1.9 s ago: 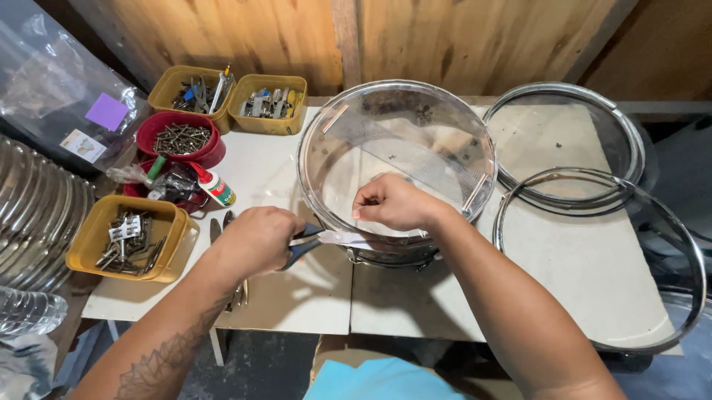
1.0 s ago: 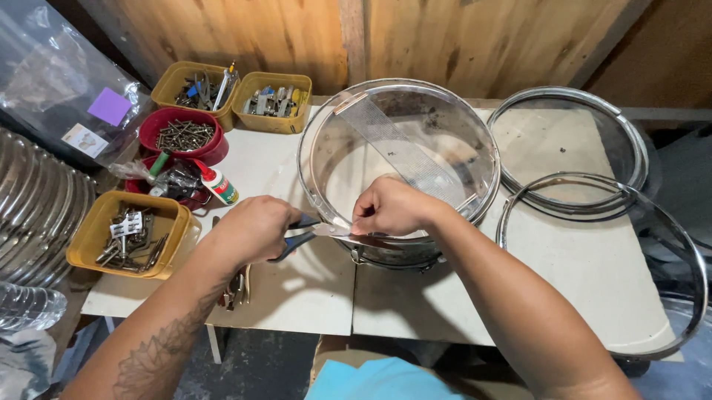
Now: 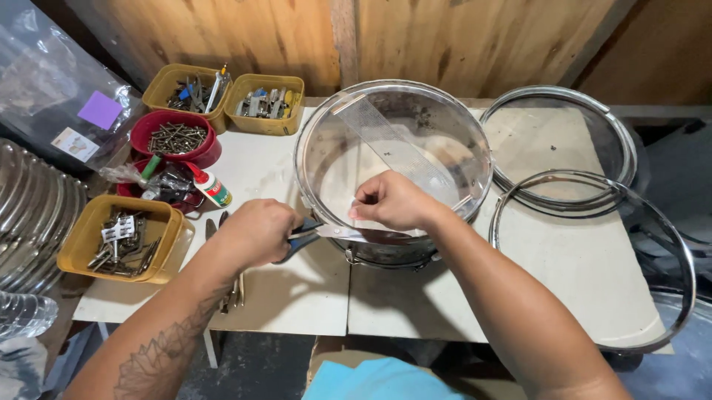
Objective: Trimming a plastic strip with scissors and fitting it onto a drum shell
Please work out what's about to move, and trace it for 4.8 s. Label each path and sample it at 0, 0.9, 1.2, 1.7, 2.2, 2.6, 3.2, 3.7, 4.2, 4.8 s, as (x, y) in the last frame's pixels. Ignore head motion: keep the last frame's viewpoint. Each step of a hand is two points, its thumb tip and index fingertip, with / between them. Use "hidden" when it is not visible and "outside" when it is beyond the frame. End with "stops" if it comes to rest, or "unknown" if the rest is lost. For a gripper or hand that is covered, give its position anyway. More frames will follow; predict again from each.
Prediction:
scissors with dark handles: (325, 231) (322, 217) (320, 222) (318, 229) (325, 234) (311, 237) (307, 233) (311, 232) (319, 230) (309, 234)
left hand: (283, 247)/(285, 238) (276, 230)/(280, 225) (274, 235)/(278, 226) (273, 244)/(280, 234) (282, 245)/(284, 238) (268, 256)/(268, 248) (261, 252)/(263, 242) (265, 253)/(269, 242) (273, 244)/(275, 239) (266, 254)/(267, 246)
right hand: (357, 214)/(357, 215) (353, 216)/(354, 213) (353, 227)/(356, 227) (349, 229)/(353, 229) (351, 223)/(355, 224) (349, 201)/(349, 204) (394, 225)/(392, 222) (348, 237)/(347, 229) (347, 229)/(347, 225) (345, 195)/(343, 192)

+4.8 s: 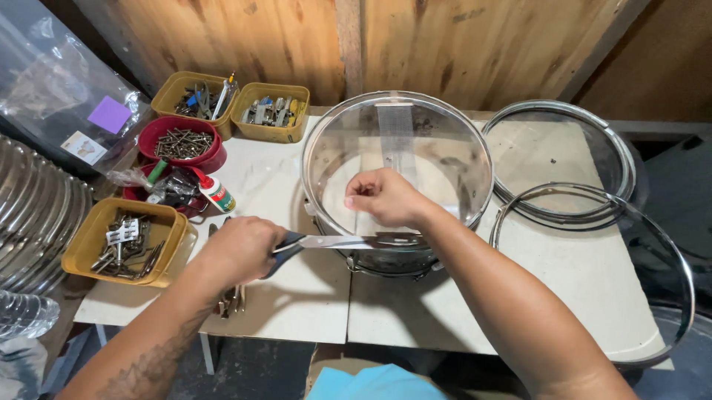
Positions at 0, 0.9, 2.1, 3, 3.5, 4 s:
left hand: (269, 260)/(269, 252) (259, 247)/(269, 237) (287, 240)/(291, 235) (263, 242)/(264, 236) (281, 236)/(285, 236) (257, 262)/(259, 246)
right hand: (348, 204)/(346, 201) (349, 240)/(352, 238) (352, 235)/(350, 236) (349, 249)/(352, 234) (348, 236)/(349, 234) (359, 221)/(352, 221)

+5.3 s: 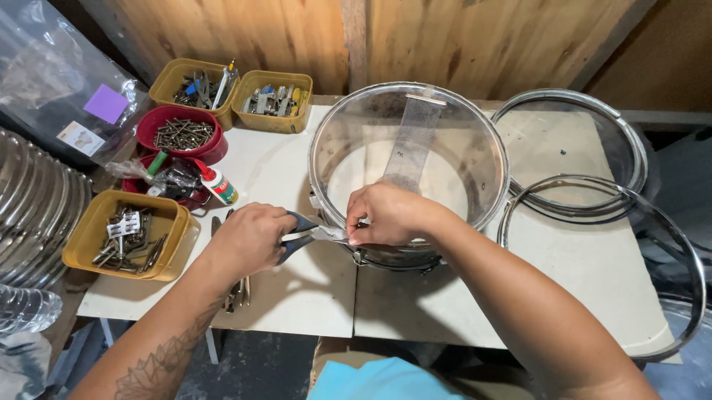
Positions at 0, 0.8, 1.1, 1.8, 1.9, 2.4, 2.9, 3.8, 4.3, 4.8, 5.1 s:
scissors with dark handles: (322, 232) (329, 235) (317, 235) (307, 229) (308, 228) (325, 229) (332, 234) (347, 239) (316, 228) (329, 228) (331, 231)
left hand: (281, 248)/(279, 238) (286, 249)/(285, 243) (275, 248)/(276, 242) (262, 247)/(265, 236) (263, 247)/(266, 235) (280, 245)/(287, 234) (292, 245)/(293, 240) (306, 247)/(310, 243) (269, 244)/(278, 231) (284, 235)/(295, 226) (284, 241)/(299, 230)
right hand: (351, 243)/(352, 237) (345, 226)/(348, 227) (340, 214)/(337, 213) (351, 238)/(355, 222) (350, 236)/(351, 228) (349, 231)/(353, 229) (348, 221)/(351, 221) (349, 215)/(351, 215) (352, 241)/(360, 223) (347, 232)/(353, 230) (345, 233)/(352, 229)

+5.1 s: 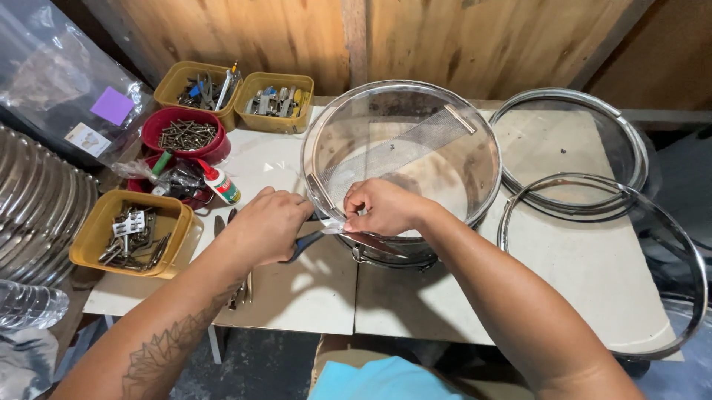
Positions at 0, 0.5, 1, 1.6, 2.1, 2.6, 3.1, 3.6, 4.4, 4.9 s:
scissors with dark handles: (332, 227) (321, 225) (316, 223) (333, 230) (335, 231) (341, 231) (340, 233) (331, 231) (320, 227) (312, 215)
left hand: (285, 237)/(299, 226) (285, 251)/(286, 224) (278, 243)/(279, 231) (288, 246)/(294, 233) (294, 244)/(302, 230) (295, 246)/(307, 226) (294, 244)/(303, 235) (300, 261)/(297, 232) (280, 234)/(277, 229) (277, 231)/(269, 222)
right hand: (345, 228)/(352, 225) (348, 225)/(354, 222) (348, 225)/(353, 222) (347, 226)/(353, 223) (347, 225)/(353, 224) (346, 219)/(354, 219) (347, 213)/(352, 217) (350, 211)/(356, 215) (347, 212)/(354, 214) (336, 197)/(341, 198)

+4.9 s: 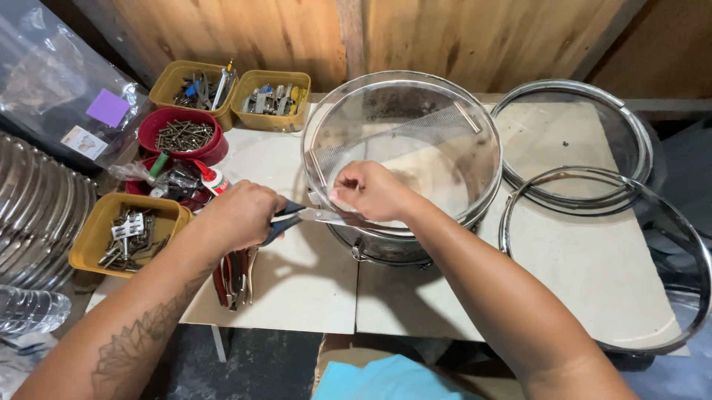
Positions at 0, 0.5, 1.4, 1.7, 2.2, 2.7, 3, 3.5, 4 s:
scissors with dark handles: (310, 214) (311, 212) (320, 215) (328, 218) (340, 222) (346, 226) (345, 226) (262, 238) (294, 261)
thin clear plastic strip: hidden hidden (349, 209) (351, 204) (351, 202) (351, 195) (353, 177) (354, 164) (316, 271)
left hand: (275, 231)/(268, 223) (275, 227)/(270, 217) (276, 217)/(277, 218) (283, 226)/(283, 223) (298, 225)/(297, 226) (302, 233)/(301, 233) (300, 240)/(301, 238) (264, 289)/(236, 294) (285, 254)/(283, 256)
right hand: (335, 197)/(340, 197) (350, 215)/(348, 211) (352, 206)/(353, 205) (356, 201)/(357, 199) (355, 199)/(358, 198) (353, 194)/(357, 193) (355, 175)/(358, 176) (359, 161)/(360, 157) (339, 283)/(341, 277)

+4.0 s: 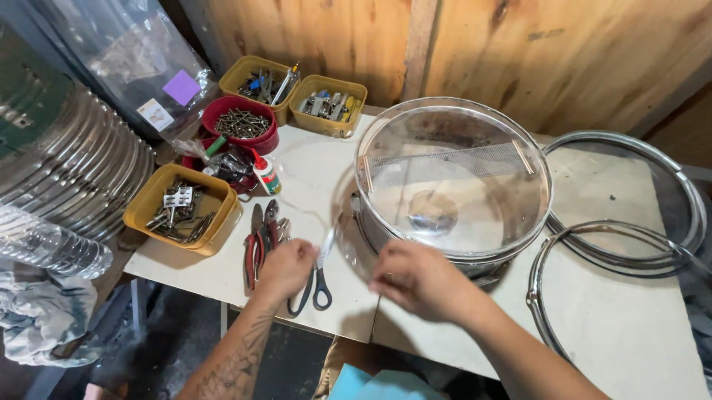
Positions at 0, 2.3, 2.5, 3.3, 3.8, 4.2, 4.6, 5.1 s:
right hand: (373, 288)/(376, 283) (405, 333)/(402, 325) (415, 348)/(417, 345) (512, 309)/(513, 296) (520, 247)/(536, 241) (539, 232)/(551, 222) (553, 211)/(556, 206) (554, 211)/(562, 209)

